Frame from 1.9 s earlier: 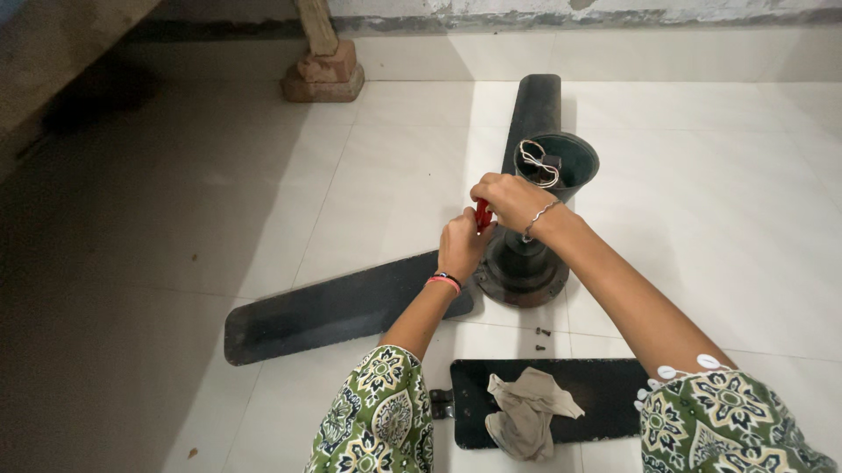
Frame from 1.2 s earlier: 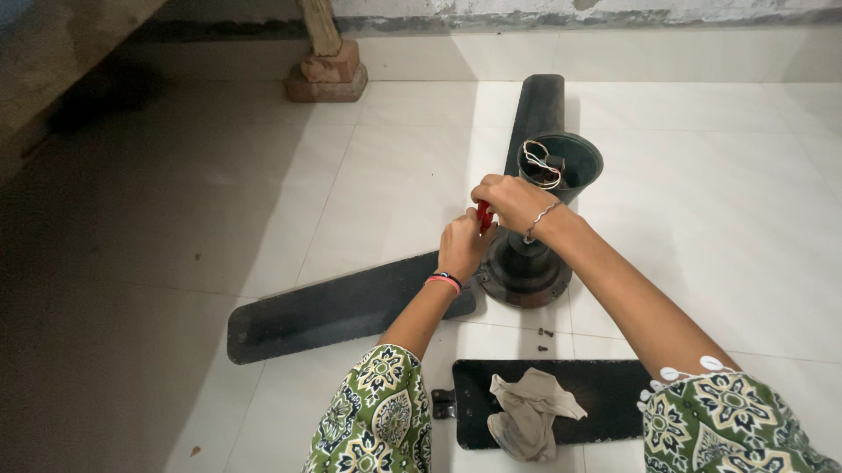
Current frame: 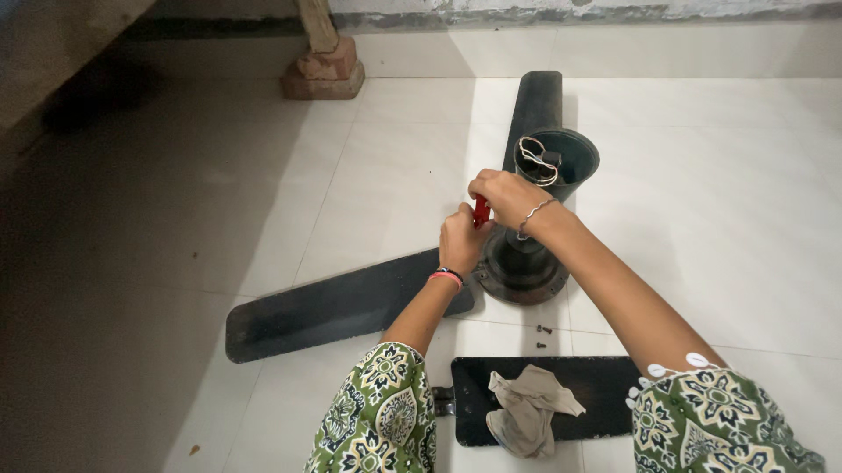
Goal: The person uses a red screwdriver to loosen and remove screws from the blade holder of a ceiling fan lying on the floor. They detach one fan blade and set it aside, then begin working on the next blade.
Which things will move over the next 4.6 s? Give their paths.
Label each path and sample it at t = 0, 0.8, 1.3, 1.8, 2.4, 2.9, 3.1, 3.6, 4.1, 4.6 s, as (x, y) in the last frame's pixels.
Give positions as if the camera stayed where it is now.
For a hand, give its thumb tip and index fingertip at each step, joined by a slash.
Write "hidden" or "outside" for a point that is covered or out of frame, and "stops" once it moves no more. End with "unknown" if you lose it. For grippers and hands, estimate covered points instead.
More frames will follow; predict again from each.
red screwdriver: (482, 214) (486, 229) (486, 227) (480, 234) (486, 236) (496, 234) (493, 235) (495, 228) (477, 240) (492, 232)
left hand: (491, 221)/(472, 220) (447, 287)/(436, 255) (439, 292)/(434, 267) (441, 293)/(434, 269) stops
right hand: (492, 213)/(479, 199) (479, 209)/(489, 197) (480, 209)/(487, 199) (480, 231)/(471, 221) (490, 222)/(494, 212) (500, 216)/(505, 212) (486, 215)/(502, 207) (502, 205)/(502, 203) (473, 217)/(469, 213) (472, 221)/(500, 220)

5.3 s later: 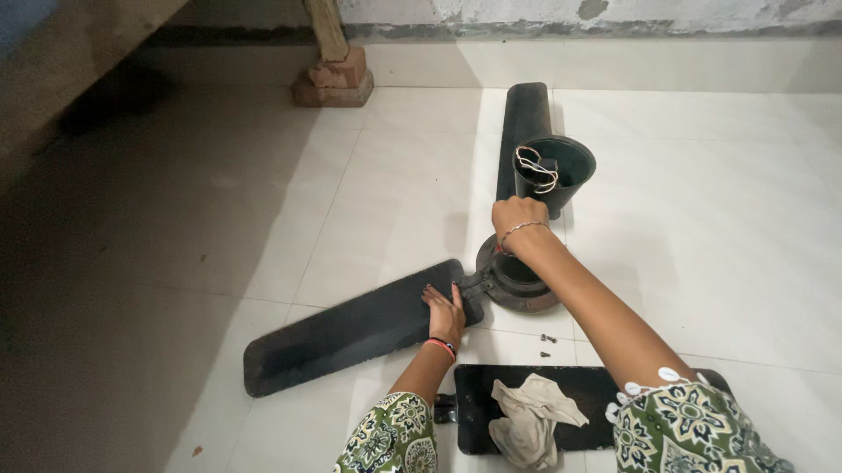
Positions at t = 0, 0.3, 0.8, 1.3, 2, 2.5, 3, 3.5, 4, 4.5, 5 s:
red screwdriver: (499, 247) (500, 249) (495, 245) (489, 251) (484, 257) (484, 254) (493, 247) (478, 258) (480, 250) (480, 232) (487, 247)
left hand: (454, 308)/(451, 282) (452, 309)/(450, 282) (455, 309)/(451, 282) (454, 309)/(451, 285) (453, 312)/(451, 286) (454, 311)/(452, 288) (455, 312)/(453, 287) (454, 314)/(451, 289) (490, 276)/(486, 253) (466, 299)/(467, 275) (464, 312)/(466, 287)
right hand: (505, 246)/(506, 233) (501, 237)/(507, 225) (492, 232)/(500, 235) (489, 236)/(493, 227) (482, 241)/(485, 236) (488, 239)/(487, 231) (497, 226)/(495, 221) (471, 244)/(459, 228) (481, 241)/(476, 225) (472, 227)/(476, 202) (473, 209)/(483, 206)

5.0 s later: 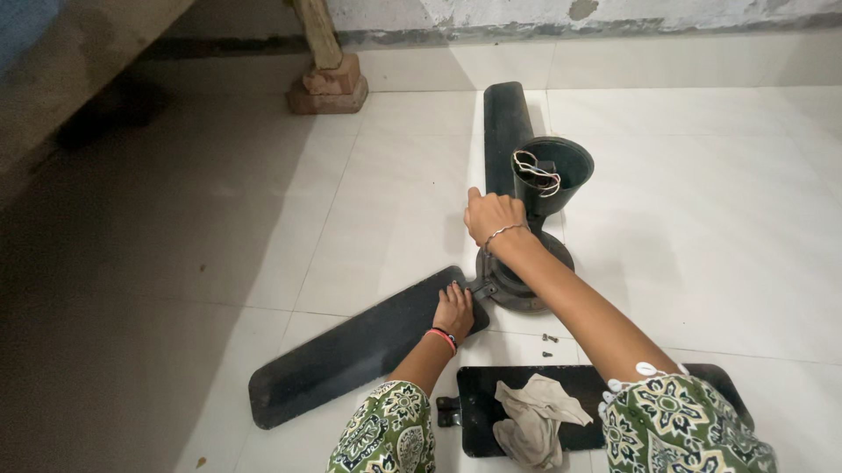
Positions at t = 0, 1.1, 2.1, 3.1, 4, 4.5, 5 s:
right hand: (469, 209)/(480, 206) (463, 219)/(478, 217) (448, 232)/(465, 231) (466, 223)/(484, 215) (494, 226)/(499, 215) (475, 220)/(504, 202) (470, 230)/(477, 216)

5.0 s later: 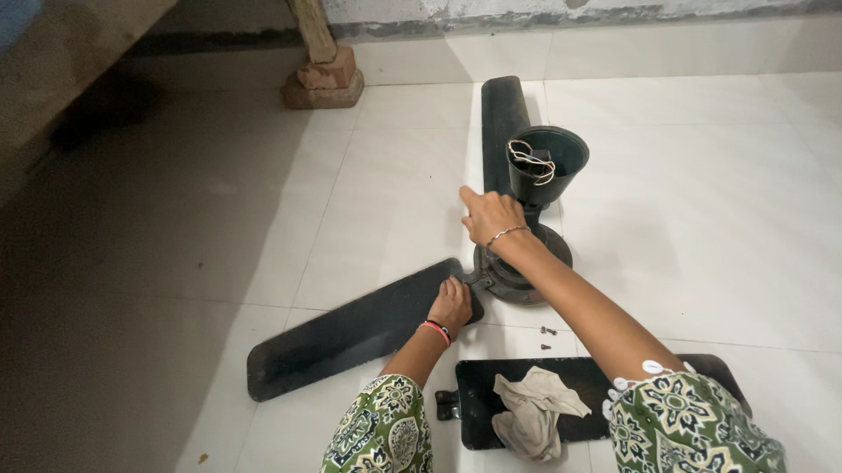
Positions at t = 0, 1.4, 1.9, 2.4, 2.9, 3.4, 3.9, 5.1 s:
red screwdriver: (480, 246) hidden hidden hidden (479, 236) (481, 239) (483, 236) (479, 224)
left hand: (455, 313)/(462, 282) (461, 305)/(462, 281) (460, 310)/(463, 283) (459, 310)/(463, 282) (489, 273)/(479, 241) (488, 241)/(490, 238) (493, 241)/(492, 235) (494, 231)/(479, 222)
right hand: (466, 221)/(473, 207) (458, 224)/(473, 220) (463, 226)/(474, 219) (466, 234)/(457, 232) (494, 236)/(465, 218) (467, 224)/(474, 196) (466, 214)/(491, 207) (468, 202)/(484, 193)

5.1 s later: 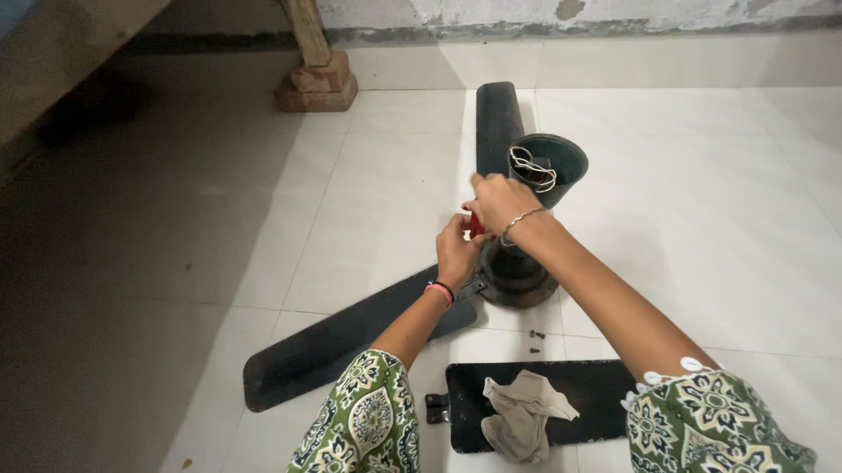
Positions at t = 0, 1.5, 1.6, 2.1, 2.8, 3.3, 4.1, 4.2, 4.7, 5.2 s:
right hand: (466, 205)/(482, 197) (478, 218)/(484, 213) (476, 220)/(485, 213) (478, 220)/(484, 214) (475, 217)/(484, 211) (476, 218)/(484, 212) (477, 216)/(482, 209) (478, 218)/(481, 210) (471, 208)/(488, 204) (472, 206)/(490, 202)

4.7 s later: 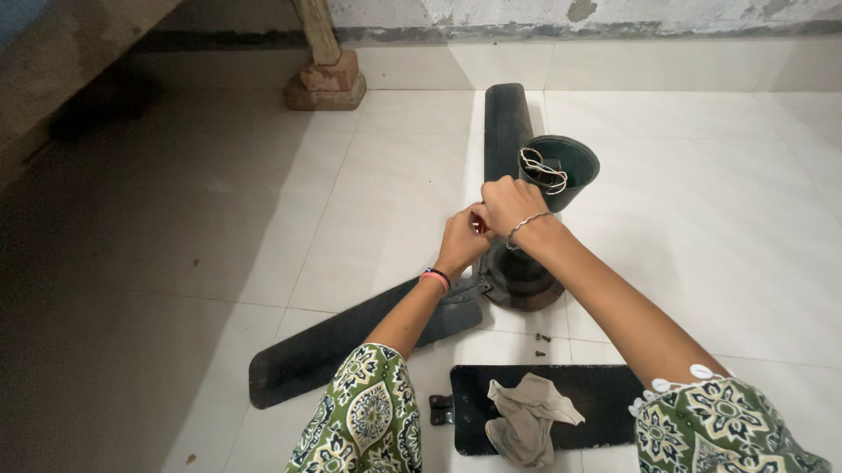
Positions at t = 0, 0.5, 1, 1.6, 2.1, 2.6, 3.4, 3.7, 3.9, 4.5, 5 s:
right hand: (477, 207)/(494, 204) (478, 205)/(497, 202) (466, 209)/(479, 199) (474, 199)/(489, 191) (472, 205)/(484, 196) (471, 204)/(485, 195) (473, 210)/(471, 191) (473, 209)/(480, 200) (469, 209)/(470, 180) (473, 210)/(484, 196) (464, 206)/(483, 200)

